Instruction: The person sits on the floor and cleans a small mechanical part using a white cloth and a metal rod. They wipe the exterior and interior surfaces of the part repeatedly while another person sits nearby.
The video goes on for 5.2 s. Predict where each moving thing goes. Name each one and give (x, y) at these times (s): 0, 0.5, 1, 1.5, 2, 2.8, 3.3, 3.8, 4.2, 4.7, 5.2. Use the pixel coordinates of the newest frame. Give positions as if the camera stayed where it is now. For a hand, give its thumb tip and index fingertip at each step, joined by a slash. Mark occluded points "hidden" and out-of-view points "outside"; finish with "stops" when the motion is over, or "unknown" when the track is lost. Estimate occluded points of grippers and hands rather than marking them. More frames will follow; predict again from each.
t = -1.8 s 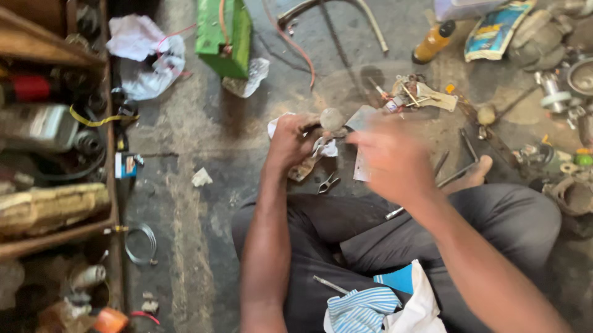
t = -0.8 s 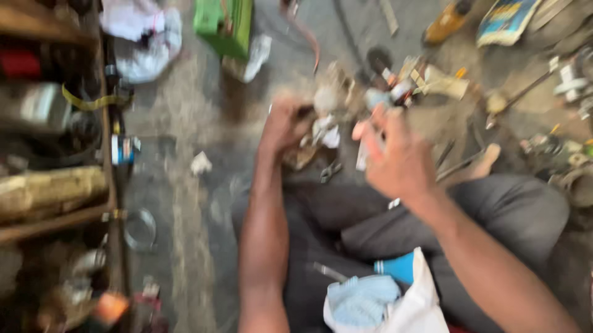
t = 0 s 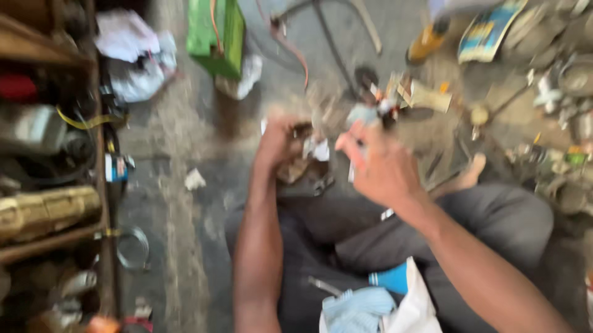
red-handled pliers: (341, 134) (343, 140) (490, 117) (344, 148) (411, 115) (405, 102) (353, 145) (355, 152) (415, 109) (420, 111) (432, 108)
round-headed metal rod: (310, 128) (317, 132) (320, 129) (308, 130) (281, 108) (303, 117) (309, 133) (307, 140) (338, 152) (334, 188) (334, 188)
metal gear housing: (299, 162) (299, 162) (299, 162) (299, 162) (299, 162) (299, 162) (299, 162) (299, 162) (299, 162) (299, 144) (275, 142)
left hand: (313, 139)/(313, 127) (315, 140)/(323, 128) (317, 140)/(320, 129) (313, 136)/(314, 127) (300, 118)/(296, 109) (300, 127)/(306, 117) (315, 136)/(306, 133) (306, 147)/(312, 139) (344, 161)/(343, 152) (286, 137)/(291, 128) (256, 130)/(257, 120)
right hand: (355, 146)/(361, 129) (352, 156)/(350, 131) (429, 139)/(440, 129) (356, 161)/(365, 141) (401, 148)/(412, 122) (392, 142)/(402, 115) (363, 156)/(359, 124) (368, 154)/(372, 140) (402, 150)/(414, 121) (405, 149)/(413, 126) (408, 149)/(413, 127)

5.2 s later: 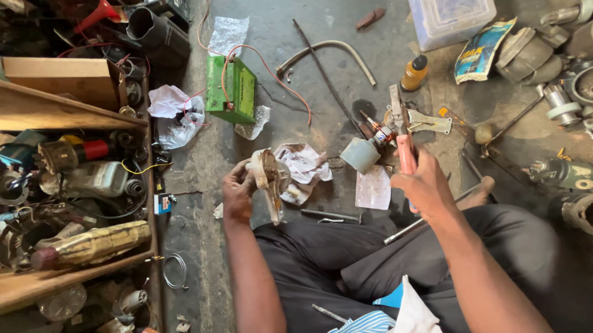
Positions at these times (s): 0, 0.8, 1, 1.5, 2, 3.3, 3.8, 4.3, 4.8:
red-handled pliers: (404, 139) (339, 198) (340, 191) (345, 196) (358, 198) (375, 193) stops
metal gear housing: (266, 180) (266, 172) (264, 171) (268, 173) (293, 216) (241, 209) (270, 203) (225, 201) (240, 181)
left hand: (256, 169)/(258, 160) (266, 166)/(272, 154) (268, 163)/(272, 151) (258, 155)/(284, 143) (301, 174)/(321, 168) (276, 182)/(283, 159) (274, 179)/(291, 158) (216, 192)/(223, 167) (281, 173)/(273, 158)
right hand: (392, 178)/(398, 155) (364, 216)/(357, 190) (362, 211)/(359, 189) (368, 215)/(365, 193) (371, 202)/(382, 176) (352, 222)/(351, 211) (358, 204)/(351, 190) (380, 217)/(362, 200) (376, 208)/(366, 198)

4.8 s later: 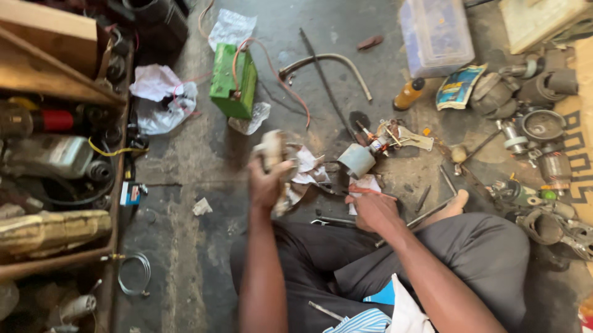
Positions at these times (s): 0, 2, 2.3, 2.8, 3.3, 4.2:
metal gear housing: (272, 155) hidden hidden (320, 165) (231, 166) (235, 193)
stained white cloth: (302, 172) (302, 172) (302, 172) (297, 167) (207, 186) (288, 156)
black hollow metal cylinder: (159, 19) (152, 28) (153, 35) (114, 93) (217, 159) (274, 186)
left hand: (290, 163)/(280, 150) (338, 191)/(328, 167) (338, 191)/(332, 169) (345, 193)/(333, 171) (255, 170)/(223, 170) (227, 206)/(251, 166)
right hand: (362, 212)/(351, 203) (158, 16)/outside (171, 49)/(167, 10) (182, 120)/(165, 56) (286, 172)/(269, 122) (292, 181)/(292, 144)

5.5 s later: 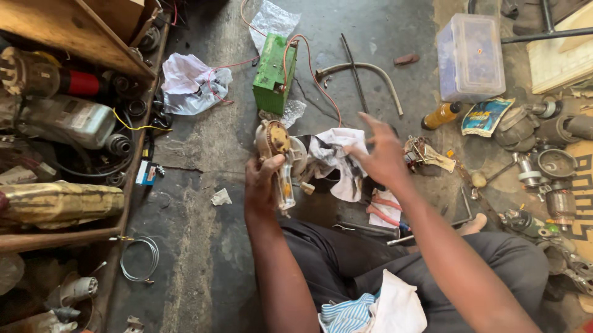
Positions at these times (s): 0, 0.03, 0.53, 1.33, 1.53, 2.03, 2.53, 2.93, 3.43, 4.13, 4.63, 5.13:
round-headed metal rod: (368, 228) (368, 228) (368, 228) (368, 228) (368, 228) (368, 228) (368, 228) (368, 228) (368, 228) (354, 225) (397, 192) (401, 156)
metal gear housing: (279, 159) (279, 159) (277, 162) (278, 159) (277, 157) (277, 154) (332, 147) (339, 152) (331, 154) stops
stained white cloth: (338, 159) (338, 159) (362, 139) (392, 142) (352, 116) (343, 149) stops
left hand: (275, 158)/(277, 140) (276, 157)/(277, 139) (272, 160)/(277, 141) (271, 161)/(281, 142) (269, 161)/(278, 142) (270, 159)/(278, 138) (343, 163)/(318, 122) (337, 172)/(334, 132) (318, 172)/(322, 133) (333, 173)/(329, 132) (338, 179)/(333, 135) (337, 178)/(336, 135)
right hand: (349, 153)/(358, 125) (344, 155)/(350, 127) (399, 149)/(379, 138) (412, 158)/(396, 142) (366, 138)/(351, 122) (350, 199)/(352, 153) (341, 206)/(333, 181) (374, 184)/(373, 171) (385, 178)/(384, 163) (374, 227)/(366, 215) (401, 200)/(401, 192) (401, 161)/(399, 154)

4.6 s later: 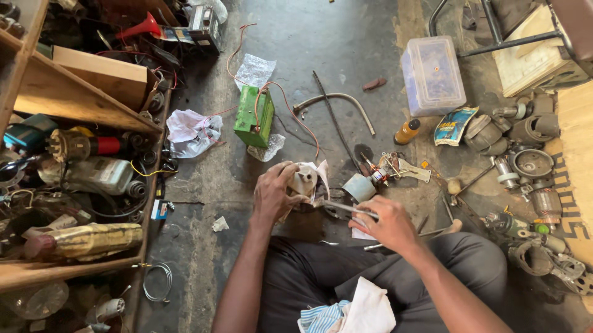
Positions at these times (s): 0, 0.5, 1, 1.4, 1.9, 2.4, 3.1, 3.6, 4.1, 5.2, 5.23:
red-handled pliers: (357, 222) (357, 222) (357, 222) (354, 220) (358, 219) (396, 184) (378, 191) (481, 211) (374, 189) (388, 146) (396, 143)
round-headed metal rod: (350, 209) (334, 179) (322, 173) (332, 171) (337, 171) (338, 171) (335, 175) (333, 174) (332, 172) (345, 169) (350, 170)
metal gear housing: (302, 182) (300, 184) (308, 187) (308, 183) (315, 183) (316, 181) (309, 182) (307, 181) (306, 179) (298, 181) (299, 181)
left hand: (307, 202)/(296, 166) (306, 201)/(298, 166) (324, 182)/(325, 170) (324, 181)/(324, 170) (326, 177)/(325, 170) (327, 176)/(326, 168) (325, 177)/(326, 169) (323, 177)/(322, 169) (322, 176)/(320, 168) (292, 175)/(284, 163) (289, 174)/(282, 164)
right hand: (359, 216)/(360, 209) (341, 182)/(341, 177) (324, 176)/(319, 162) (358, 221)/(366, 214) (363, 227)/(366, 216) (395, 213)/(388, 203) (392, 201)/(389, 189) (437, 197)/(432, 191) (387, 200)/(381, 197) (361, 163)/(363, 151) (366, 161)/(367, 149)

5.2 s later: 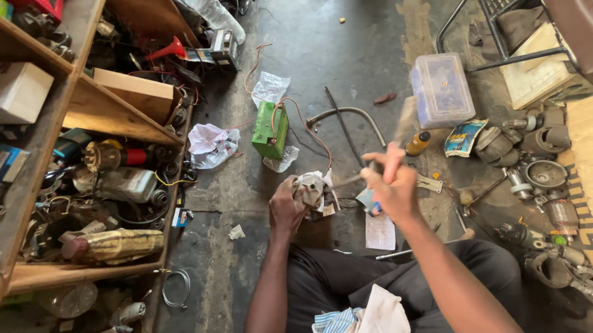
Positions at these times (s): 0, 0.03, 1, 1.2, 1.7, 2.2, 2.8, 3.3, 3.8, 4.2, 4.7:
red-handled pliers: (394, 157) (402, 155) (452, 191) (451, 199) (457, 209) (449, 213) (435, 214) (382, 176) (365, 169) (370, 172) (373, 174)
round-headed metal rod: (352, 179) (357, 181) (398, 211) (400, 217) (406, 228) (404, 234) (394, 235) (339, 195) (325, 187) (327, 187) (333, 187)
metal gear housing: (308, 191) (308, 192) (274, 211) (301, 203) (306, 191) (273, 197) (299, 190) stops
left hand: (302, 186)/(294, 174) (299, 185)/(292, 175) (272, 199)/(287, 191) (292, 187)/(300, 180) (294, 174)/(291, 170) (267, 182)/(269, 171) (295, 183)/(293, 174) (300, 185)/(296, 176) (301, 186)/(298, 179) (303, 187)/(302, 177) (321, 194)/(319, 186)
right hand: (368, 173)/(370, 163) (373, 172)/(374, 161) (418, 203)/(418, 188) (417, 209)/(418, 195) (424, 220)/(424, 207) (417, 226)/(418, 213) (403, 227)/(405, 215) (351, 193)/(353, 180) (332, 187)/(337, 172) (337, 187)/(343, 174) (347, 192)/(351, 175)

